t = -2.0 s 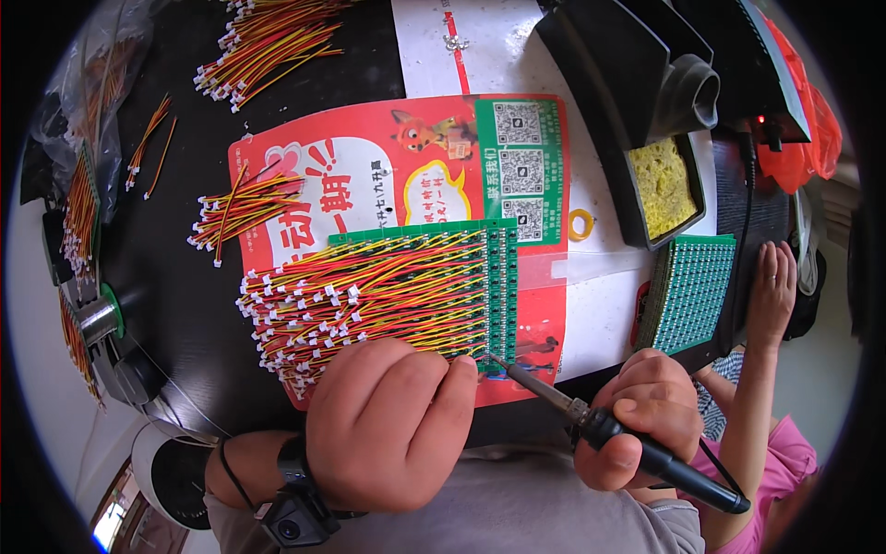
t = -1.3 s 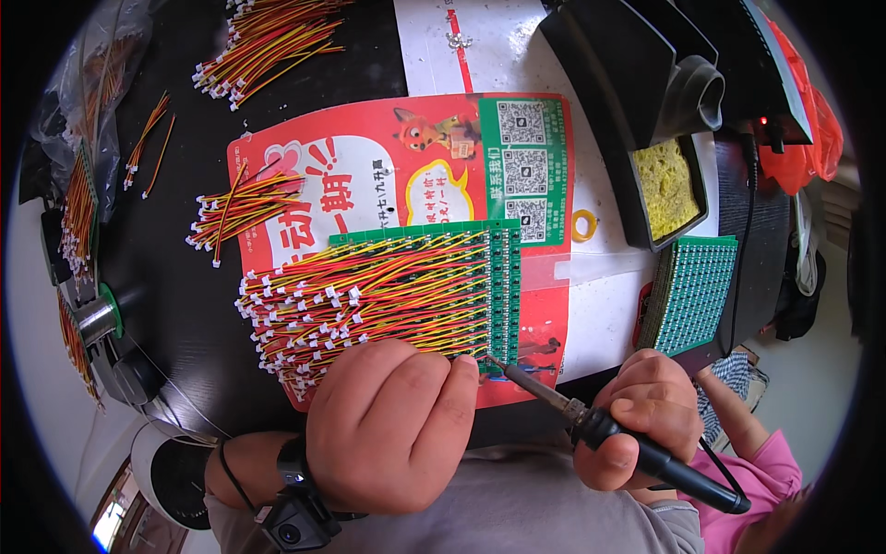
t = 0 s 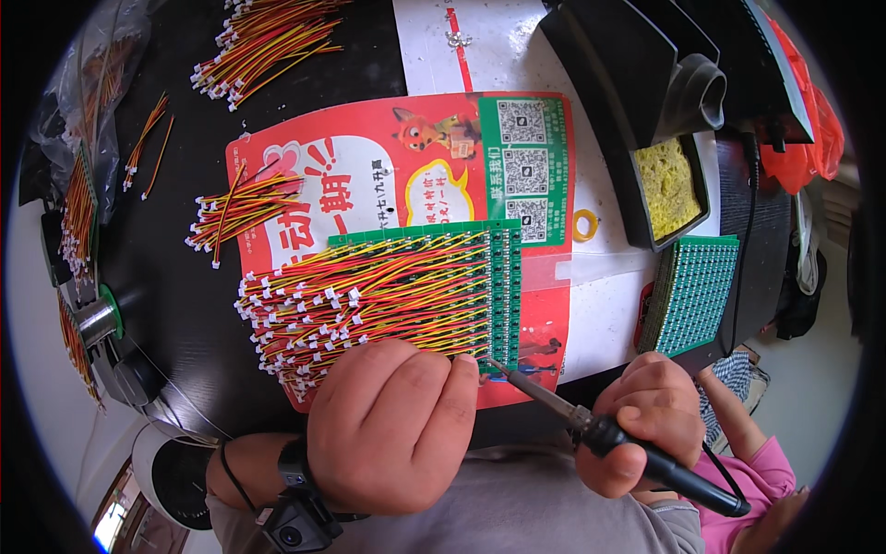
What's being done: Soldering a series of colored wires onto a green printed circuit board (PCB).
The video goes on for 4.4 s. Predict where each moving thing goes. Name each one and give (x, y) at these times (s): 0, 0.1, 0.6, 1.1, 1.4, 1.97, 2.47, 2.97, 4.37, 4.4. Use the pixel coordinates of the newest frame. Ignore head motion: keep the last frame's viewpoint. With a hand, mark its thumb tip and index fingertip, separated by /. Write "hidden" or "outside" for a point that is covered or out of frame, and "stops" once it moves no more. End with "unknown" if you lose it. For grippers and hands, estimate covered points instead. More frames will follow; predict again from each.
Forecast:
black soldering iron: (620, 439) (625, 441) (630, 441) (631, 436) (633, 437) (761, 250) (705, 208) (714, 333) (638, 414) (637, 414)
red and yellow wire with white connector: (481, 358) (481, 358) (479, 360) (485, 348) (481, 350) hidden hidden hidden (450, 406) (450, 407)
right hand: (570, 458)/(620, 413) (578, 467)/(627, 419) (599, 467)/(630, 415) (597, 447)/(641, 409) (597, 450)/(640, 409) (695, 268)/(777, 234) (653, 236)/(717, 184) (656, 367)/(731, 365) (604, 458)/(654, 385) (602, 461)/(650, 386)

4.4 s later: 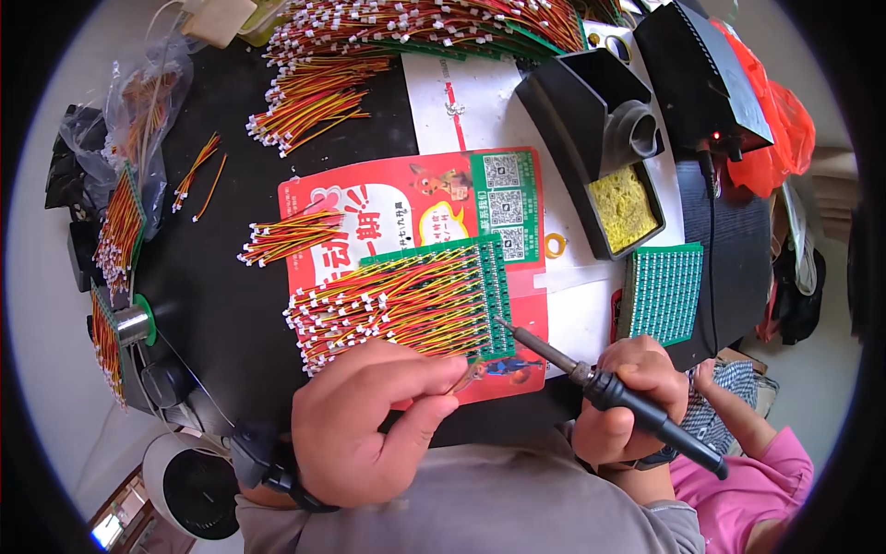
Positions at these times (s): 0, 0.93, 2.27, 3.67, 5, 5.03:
black soldering iron: (611, 392) (611, 412) (600, 411) stops
red and yellow wire with white connector: (454, 385) (485, 358) (485, 357) (488, 362) stops
left hand: (448, 402)/(442, 378) (454, 387)/(468, 364) (458, 380)/(470, 358) (463, 388)/(469, 365) (458, 386)/(478, 365) (458, 386)/(478, 365)
right hand: (584, 432)/(621, 369) (582, 419)/(615, 389) (567, 427)/(604, 395) (582, 433)/(615, 398) stops

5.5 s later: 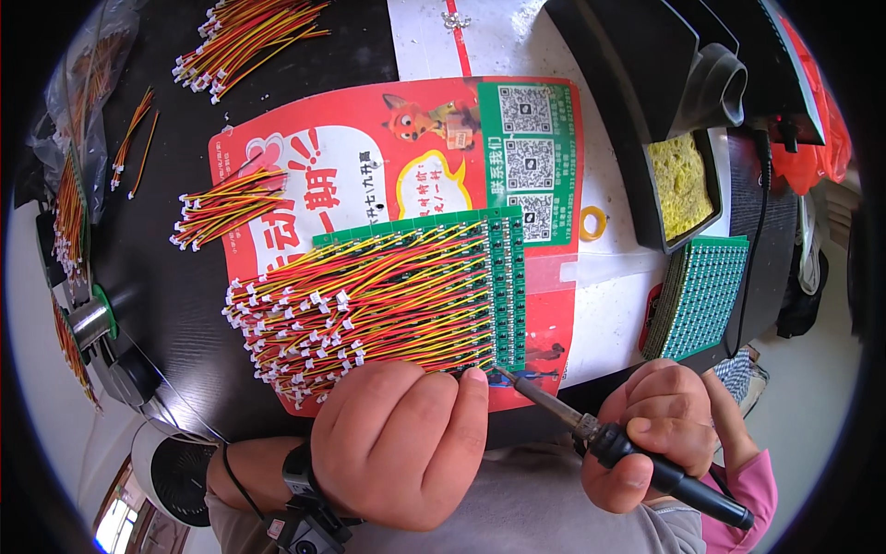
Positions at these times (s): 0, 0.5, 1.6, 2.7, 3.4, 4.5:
black soldering iron: (622, 447) (621, 449) (627, 449) (645, 387) (588, 368) (737, 349)
green circuit board panel with attached wires: (425, 294) (425, 294) (425, 294) (425, 294) (418, 299) (415, 324)
red and yellow wire with white connector: (485, 368) hidden (481, 366) (427, 377) hidden hidden
red and yellow wire with white connector: hidden hidden hidden (242, 230) (181, 355) (445, 303)
right hand: (603, 476)/(635, 431) (604, 472)/(629, 430) (623, 493)/(642, 432) (581, 398)/(596, 416) (527, 389)/(530, 388) (794, 453)/(766, 323)

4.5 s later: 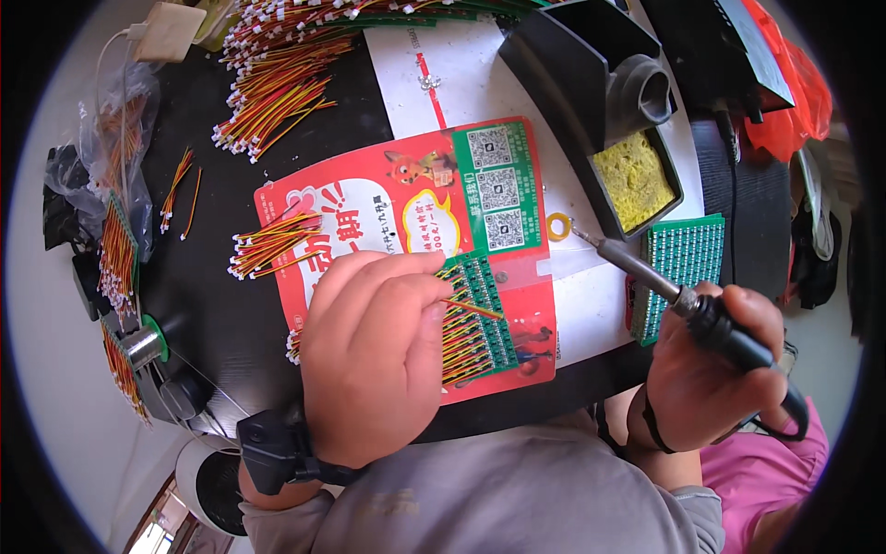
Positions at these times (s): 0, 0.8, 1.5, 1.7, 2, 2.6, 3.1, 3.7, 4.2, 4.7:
black soldering iron: (702, 316) (665, 350) (627, 349) (624, 353) (615, 354) (608, 351) (611, 351) (617, 360) (611, 354) (608, 351)
red and yellow wire with white connector: (450, 301) (447, 281) (438, 292) (444, 290) (447, 292) (453, 287) (454, 287) (452, 287) (450, 296) (449, 297)
left hand: (428, 306)/(435, 292) (418, 286)/(430, 273) (434, 316)/(452, 288) (439, 327)/(453, 291) (432, 324)/(450, 298) (445, 319)/(451, 288) (445, 322)/(453, 290) (445, 322)/(450, 291) (438, 328)/(460, 299) (451, 326)/(458, 299)
right hand: (779, 409)/(730, 289) (650, 448)/(681, 323) (587, 384)/(639, 319) (582, 383)/(633, 323) (563, 388)/(608, 325) (568, 390)/(609, 326) (556, 385)/(608, 321) (573, 404)/(628, 342) (576, 417)/(620, 335) (574, 400)/(617, 328)

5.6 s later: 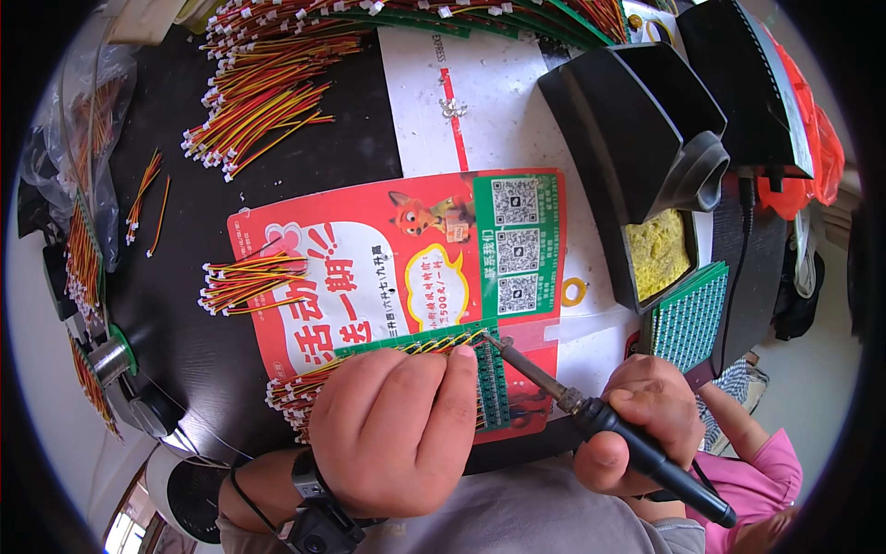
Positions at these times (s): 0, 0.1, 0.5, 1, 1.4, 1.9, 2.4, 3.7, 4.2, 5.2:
black soldering iron: (606, 422) (606, 427) (617, 423) (611, 423) (610, 424) (619, 445) (550, 489) (630, 445) (581, 489) (619, 435)
red and yellow wire with white connector: hidden hidden hidden hidden hidden hidden hidden (242, 262) (322, 389) (443, 384)
left hand: (432, 379)/(456, 351) (432, 379)/(456, 351) (432, 376)/(455, 350) (441, 376)/(451, 347) (440, 380)/(452, 345) (438, 364)/(465, 349) (411, 372)/(435, 357) (206, 319)/(207, 288) (372, 413)/(335, 361) (447, 398)/(480, 377)
right hand: (570, 467)/(615, 402) (573, 474)/(617, 406) (594, 463)/(627, 399) (583, 463)/(621, 400) (579, 465)/(618, 402) (559, 474)/(619, 422) (511, 503)/(563, 481) (599, 460)/(659, 425) (522, 491)/outside (566, 452)/(629, 415)

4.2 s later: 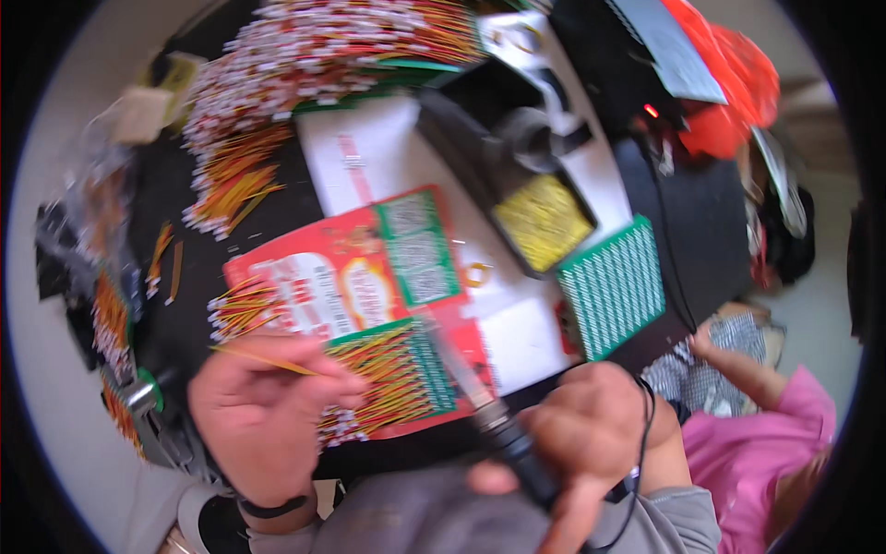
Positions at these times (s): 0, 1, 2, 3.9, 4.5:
black soldering iron: (509, 443) (550, 394) (538, 396) stops
red and yellow wire with white connector: (284, 364) (384, 367) (389, 350) stops
left hand: (320, 382)/(291, 345) (398, 382)/(412, 357) (395, 371)/(402, 349) (399, 374)/(405, 351) (397, 379)/(407, 352)
right hand: (468, 455)/(508, 501) (508, 418)/(551, 373) (494, 418)/(536, 374) stops

